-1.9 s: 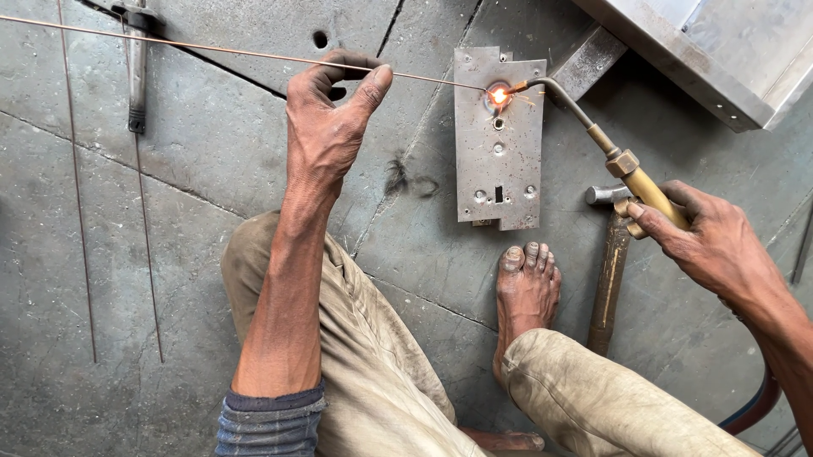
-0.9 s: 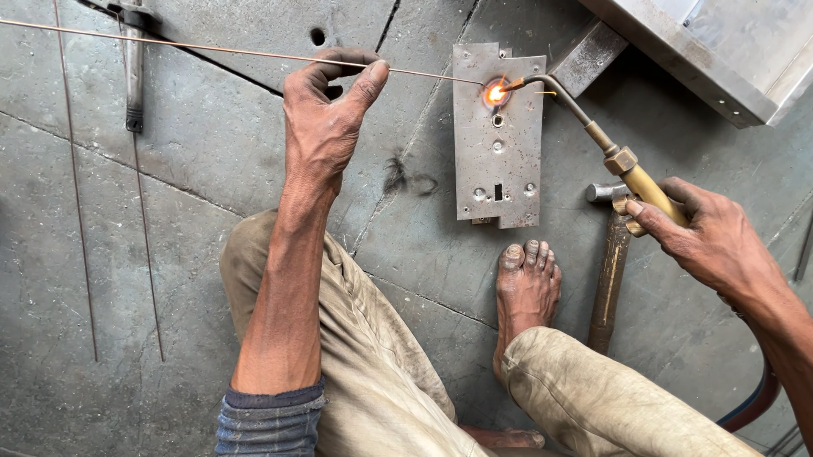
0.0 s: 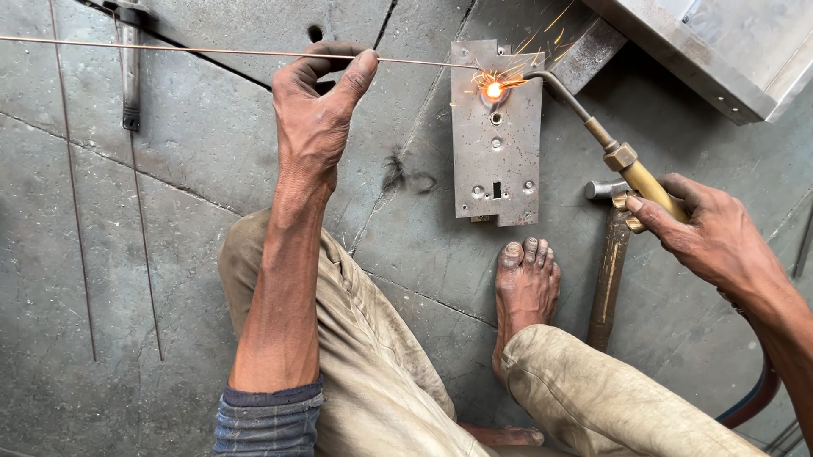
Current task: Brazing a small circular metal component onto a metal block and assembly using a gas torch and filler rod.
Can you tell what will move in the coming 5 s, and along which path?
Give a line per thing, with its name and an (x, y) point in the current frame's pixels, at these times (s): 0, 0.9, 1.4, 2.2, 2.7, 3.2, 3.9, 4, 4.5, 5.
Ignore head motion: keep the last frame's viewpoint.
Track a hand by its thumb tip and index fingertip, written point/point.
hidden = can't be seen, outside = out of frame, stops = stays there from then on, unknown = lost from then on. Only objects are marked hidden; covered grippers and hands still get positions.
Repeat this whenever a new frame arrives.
left hand: (375, 62)/(371, 60) (376, 64)/(371, 59) (376, 65)/(371, 60) (390, 75)/(386, 69) (395, 79)/(389, 73) stops
right hand: (630, 206)/(653, 208) (631, 209)/(655, 213) (634, 211)/(659, 211) (637, 209)/(657, 217) (634, 213)/(656, 221) (632, 213)/(657, 227) (632, 212)/(658, 222) (630, 211)/(654, 223) (628, 213)/(650, 221) (630, 213)/(653, 229)

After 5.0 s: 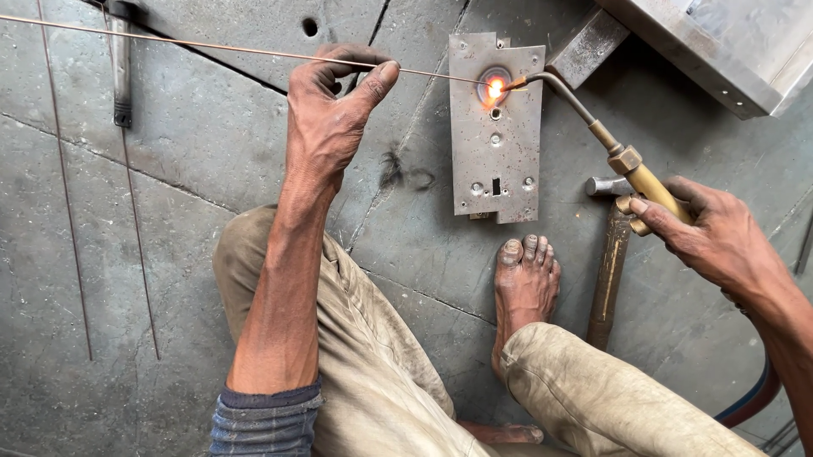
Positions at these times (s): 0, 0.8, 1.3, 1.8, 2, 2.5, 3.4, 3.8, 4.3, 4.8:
left hand: (399, 76)/(391, 70) (400, 78)/(392, 74) (397, 78)/(392, 72) (397, 78)/(390, 72) (395, 78)/(387, 71) (398, 75)/(390, 68) (396, 76)/(388, 70) (372, 57)/(365, 50) (380, 60)/(376, 54) (378, 62)/(372, 57)
right hand: (634, 209)/(657, 225) (630, 209)/(654, 219) (630, 208)/(652, 214) (629, 206)/(651, 214) (628, 206)/(652, 218) (629, 205)/(650, 214) (627, 204)/(653, 215) (632, 201)/(652, 197) (626, 205)/(647, 209) (629, 207)/(654, 215)

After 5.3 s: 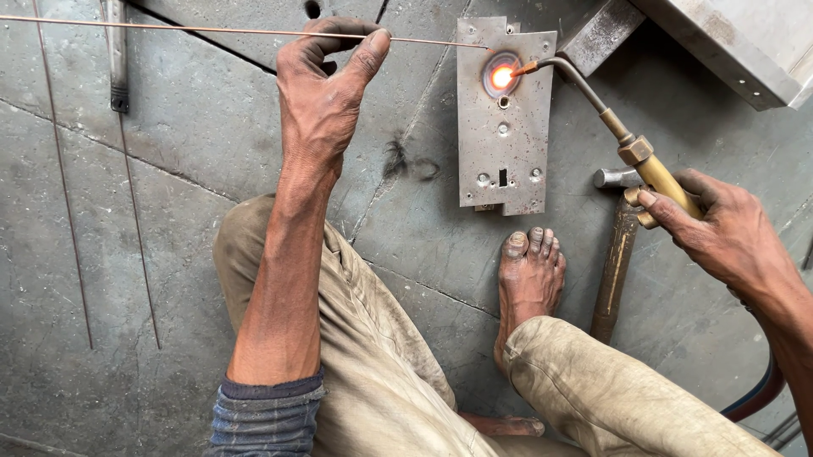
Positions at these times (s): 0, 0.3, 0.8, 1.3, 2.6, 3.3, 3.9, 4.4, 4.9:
brass gas torch: (635, 150) (636, 151) (638, 146) (638, 147) (638, 191) stops
thin copper-coloured filler rod: (244, 30) (244, 29) (247, 29) (248, 29) (263, 63) (267, 54) (291, 52) (273, 72) (271, 65)
left hand: (386, 47)/(382, 40) (386, 47)/(382, 40) (386, 47)/(382, 41) (388, 46)/(383, 40) (417, 95)/(406, 89) (420, 94)/(411, 85) (427, 100)/(419, 91) (435, 99)/(422, 87) (437, 99)/(424, 85)
right hand: (642, 202)/(667, 215) (643, 203)/(668, 211) (646, 200)/(670, 213) (646, 201)/(671, 215) (654, 243)/(673, 227) (655, 248)/(673, 231) (647, 240)/(655, 247) (655, 242)/(673, 229) (653, 245)/(669, 233)

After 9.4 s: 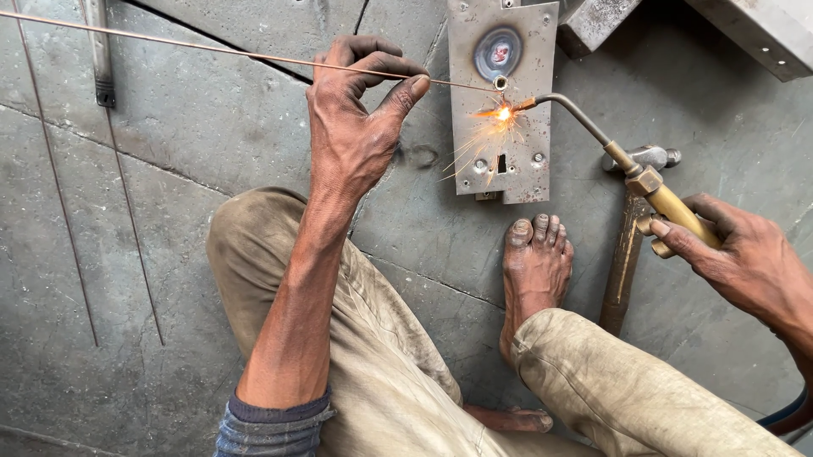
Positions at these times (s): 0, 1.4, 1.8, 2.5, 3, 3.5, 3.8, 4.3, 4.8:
thin copper-coloured filler rod: (254, 55) (255, 57) (263, 55) (275, 58) (273, 60) (281, 60) (281, 61) (286, 61) (258, 57)
right hand: (658, 236)/(680, 222) (657, 233)/(681, 221) (648, 253)/(690, 236) (656, 234)/(679, 221) (655, 236)/(678, 224) (658, 235)/(684, 236) (657, 234)/(683, 231) (655, 231)/(679, 224) (654, 234)/(676, 222)

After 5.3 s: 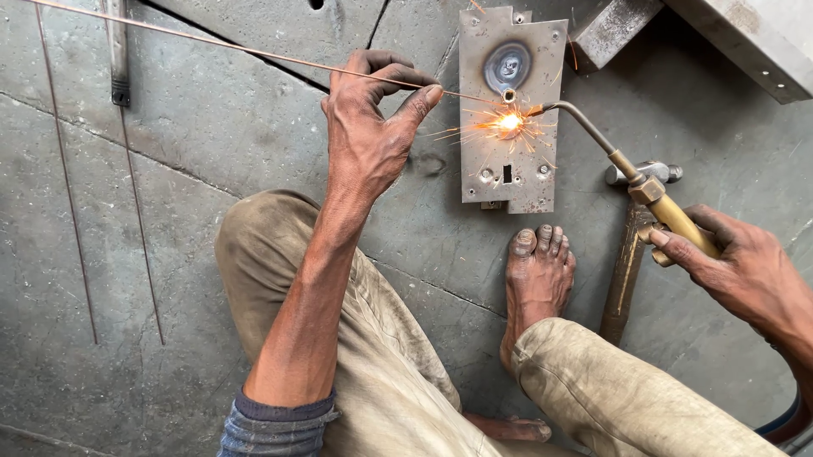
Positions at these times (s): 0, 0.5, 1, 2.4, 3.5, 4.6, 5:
thin copper-coloured filler rod: (271, 55) (286, 58) (293, 61) (337, 64) (359, 67) (350, 69) (353, 69)
right hand: (656, 243)/(677, 233) (656, 242)/(680, 237) (655, 242)/(677, 241) (660, 245)/(685, 245) (656, 262)/(683, 249) (651, 258)/(687, 256) (648, 258)/(685, 254)

